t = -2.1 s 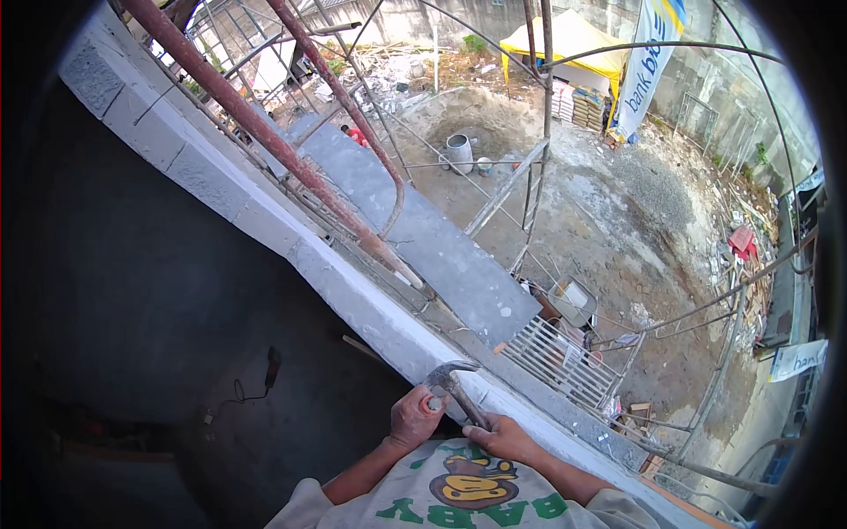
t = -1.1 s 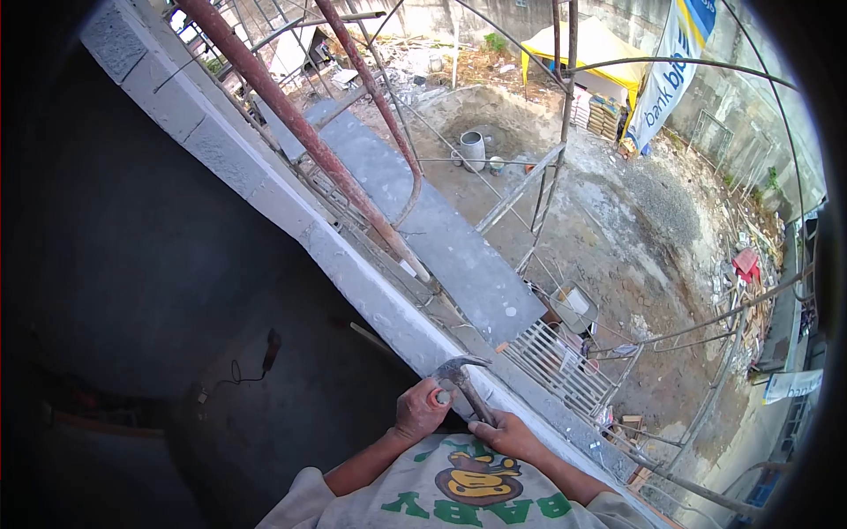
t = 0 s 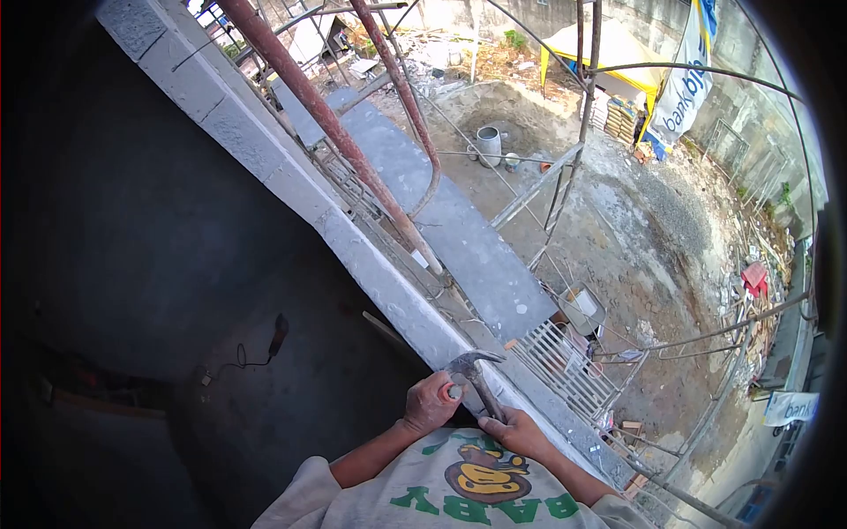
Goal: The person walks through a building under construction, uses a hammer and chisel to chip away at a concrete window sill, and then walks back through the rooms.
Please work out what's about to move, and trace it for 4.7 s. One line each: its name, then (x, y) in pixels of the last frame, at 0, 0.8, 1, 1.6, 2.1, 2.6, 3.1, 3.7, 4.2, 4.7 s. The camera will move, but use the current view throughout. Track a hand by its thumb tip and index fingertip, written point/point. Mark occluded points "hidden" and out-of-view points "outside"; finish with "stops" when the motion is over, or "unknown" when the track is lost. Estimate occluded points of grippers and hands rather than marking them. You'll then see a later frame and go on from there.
claw hammer: (483, 390) (481, 391) (482, 391) (480, 391) (485, 390) (395, 429) (328, 450) (308, 439) (232, 450) (245, 483)
chisel with red-orange grip: (453, 391) (450, 393) (450, 392) (426, 380) (443, 387) (385, 436) (277, 496) outside (225, 521) outside
left hand: (466, 389)/(449, 389) (466, 389)/(447, 391) (466, 390)/(448, 392) (446, 387)/(446, 380) (464, 392)/(447, 392) (395, 443)/(384, 439) (282, 497)/(282, 499) (269, 525)/outside (223, 515)/(231, 522) outside
right hand: (483, 422)/(487, 422) (481, 422)/(482, 423) (481, 423)/(482, 422) (479, 420)/(484, 414) (482, 419)/(485, 421) (397, 457)/(409, 455) (338, 463)/(348, 460) (309, 443)/(316, 434) (235, 453)/(241, 447) (246, 486)/(251, 483)

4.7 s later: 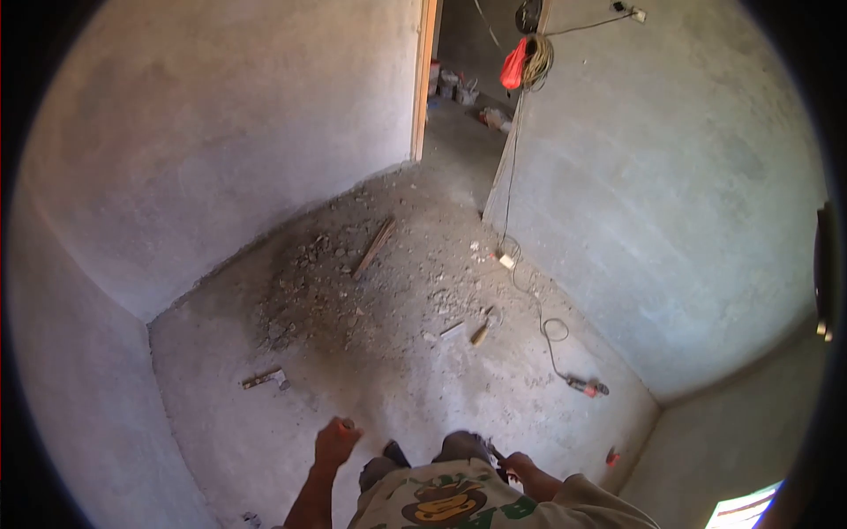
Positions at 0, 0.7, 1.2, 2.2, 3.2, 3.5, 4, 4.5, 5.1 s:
claw hammer: (499, 458) (394, 304) (357, 256) (260, 220) (312, 239) (332, 228) (363, 230) (387, 292) (378, 241)
chisel with red-orange grip: (347, 425) (304, 333) (271, 284) (249, 268) (297, 308) (341, 314) (361, 337) (382, 346) (402, 354)
left hand: (362, 434)/(349, 432) (324, 339)/(316, 345) (289, 288)/(283, 296) (264, 272)/(264, 273) (310, 321)/(307, 318) (333, 323)/(346, 307) (330, 344)/(335, 336) (309, 373)/(310, 366) (332, 351)/(333, 344)
right hand: (500, 464)/(504, 470) (424, 357)/(431, 364) (389, 306)/(401, 313) (304, 311)/(307, 320) (337, 336)/(336, 347) (354, 320)/(342, 332) (361, 344)/(369, 351) (392, 376)/(398, 376) (357, 342)/(367, 346)

